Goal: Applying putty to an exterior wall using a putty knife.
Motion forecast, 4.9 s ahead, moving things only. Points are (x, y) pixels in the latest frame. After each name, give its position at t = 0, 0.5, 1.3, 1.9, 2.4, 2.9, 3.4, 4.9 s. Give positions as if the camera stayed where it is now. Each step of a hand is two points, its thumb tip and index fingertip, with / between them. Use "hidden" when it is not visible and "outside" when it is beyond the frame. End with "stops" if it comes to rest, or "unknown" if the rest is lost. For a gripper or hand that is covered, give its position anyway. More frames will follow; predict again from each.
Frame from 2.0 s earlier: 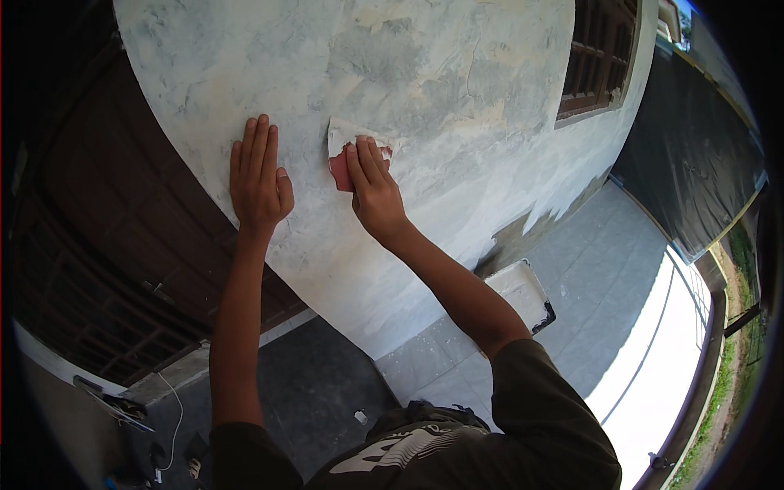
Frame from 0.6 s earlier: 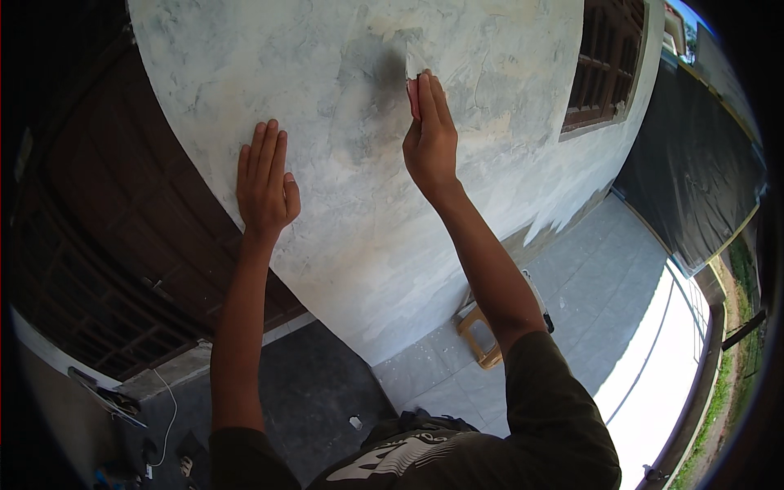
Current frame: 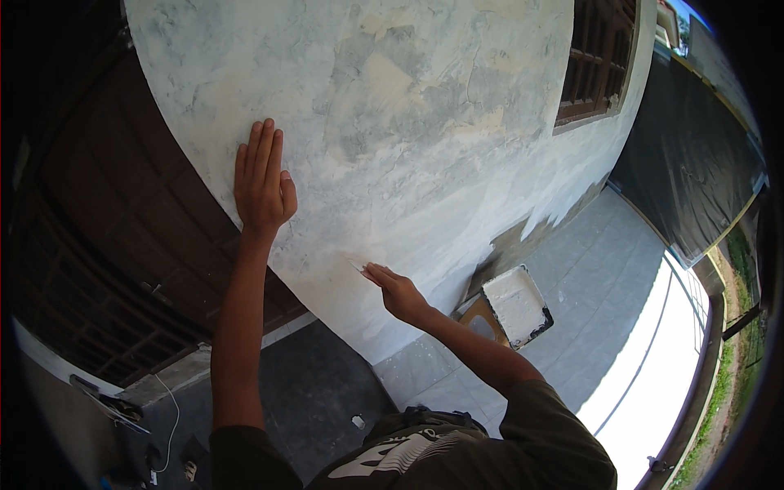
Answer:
putty knife with red handle: (365, 269) (371, 95) (336, 147) (387, 135) (349, 303) (382, 175) (308, 256) (321, 177)
left hand: (277, 170)/(277, 128) (279, 171)/(279, 130) (254, 143)/(267, 109) (261, 156)/(273, 125) (259, 160)/(272, 130) (252, 162)/(265, 132) (240, 164)/(255, 132) (245, 165)/(259, 133)
right hand: (382, 277)/(364, 260) (373, 129)/(367, 94) (335, 181)/(325, 147) (381, 174)/(383, 150) (348, 313)/(352, 302) (382, 199)/(387, 173) (323, 270)/(311, 245) (336, 203)/(323, 181)

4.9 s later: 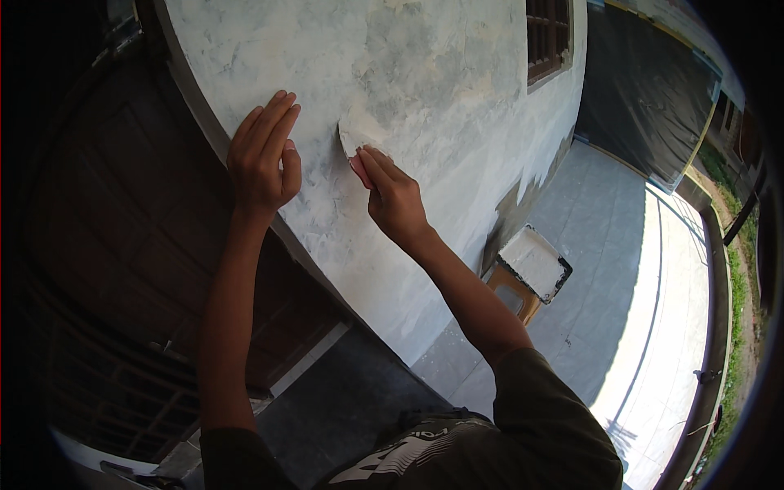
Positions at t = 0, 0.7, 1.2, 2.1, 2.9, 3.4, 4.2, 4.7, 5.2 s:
putty knife with red handle: (356, 149) (329, 219) (407, 121) (371, 116) (387, 95) (373, 231) (369, 266) (385, 89) (399, 162)
right hand: (375, 174)/(361, 152) (342, 247)/(325, 216) (410, 150)/(409, 123) (375, 153)/(366, 116) (404, 131)/(393, 100) (391, 241)/(372, 222) (382, 273)/(369, 255) (396, 123)/(389, 98) (408, 188)/(404, 165)

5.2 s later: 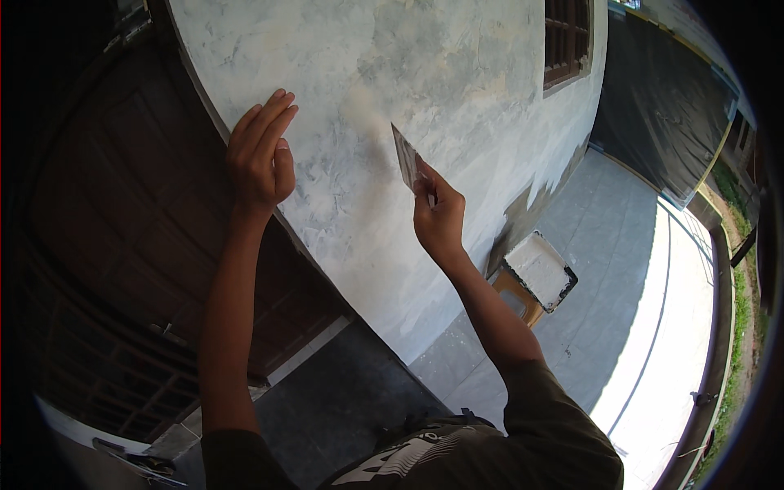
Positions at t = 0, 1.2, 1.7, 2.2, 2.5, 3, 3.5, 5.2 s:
putty knife with red handle: (408, 159) (351, 142) (379, 79) (382, 249) (425, 100) (334, 242) (321, 216) (348, 249)
left hand: (279, 136)/(296, 105) (276, 135)/(293, 104) (279, 137)/(297, 104) (275, 135)/(293, 102) (278, 137)/(295, 105) (280, 138)/(297, 104) (286, 132)/(301, 95) (277, 76)/(297, 52)
right hand: (415, 186)/(412, 162) (359, 176)/(347, 147) (377, 119)/(374, 83) (395, 265)/(384, 245) (425, 120)/(426, 100) (358, 255)/(345, 232) (333, 241)/(316, 212) (358, 264)/(351, 239)

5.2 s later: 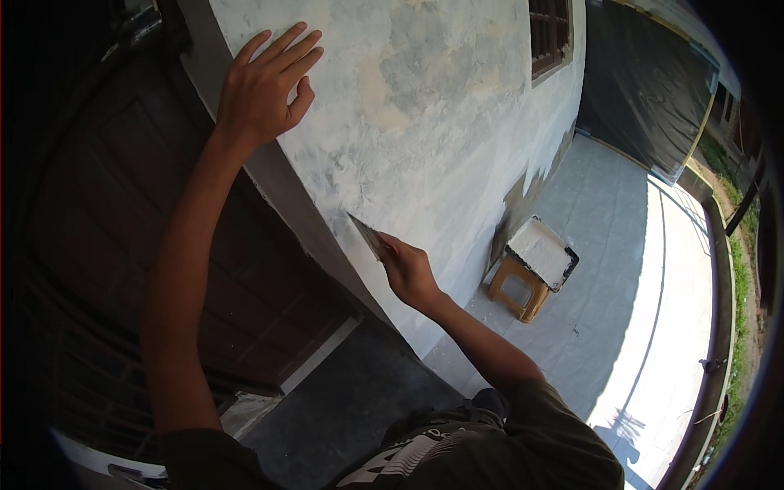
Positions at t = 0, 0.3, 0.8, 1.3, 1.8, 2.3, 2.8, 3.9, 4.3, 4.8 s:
putty knife with red handle: (370, 239) (410, 86) (355, 202) (329, 223) (424, 73) (339, 180) (331, 175) (357, 196) (333, 188) (407, 115)
right hand: (381, 252)/(373, 229) (416, 102)/(416, 86) (370, 200)/(362, 177) (343, 254)/(327, 222) (430, 90)/(429, 72) (359, 205)/(346, 183) (337, 214)/(325, 175) (370, 211)/(365, 190) (345, 221)/(332, 186) (415, 125)/(414, 111)

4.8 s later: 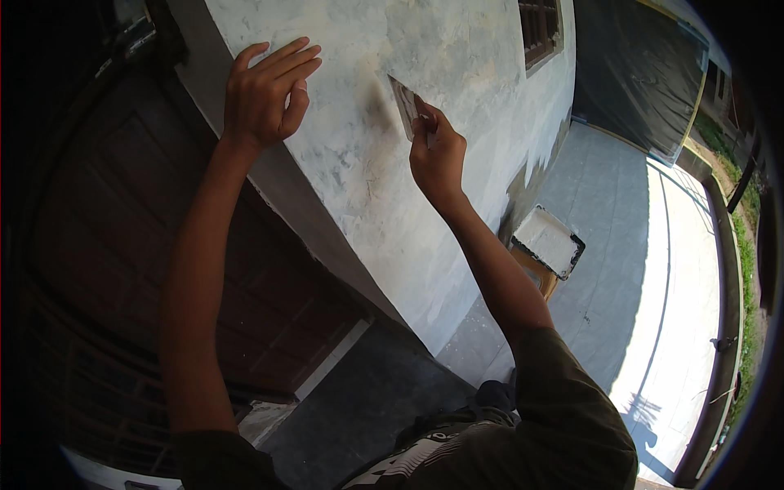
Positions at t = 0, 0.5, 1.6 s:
putty knife with red handle: (409, 109) (354, 163) (398, 71)
left hand: (299, 79)/(316, 63) (298, 79)/(315, 63) (309, 100)/(328, 67)
right hand: (418, 119)/(416, 105) (375, 185)/(365, 164) (415, 101)/(405, 77)

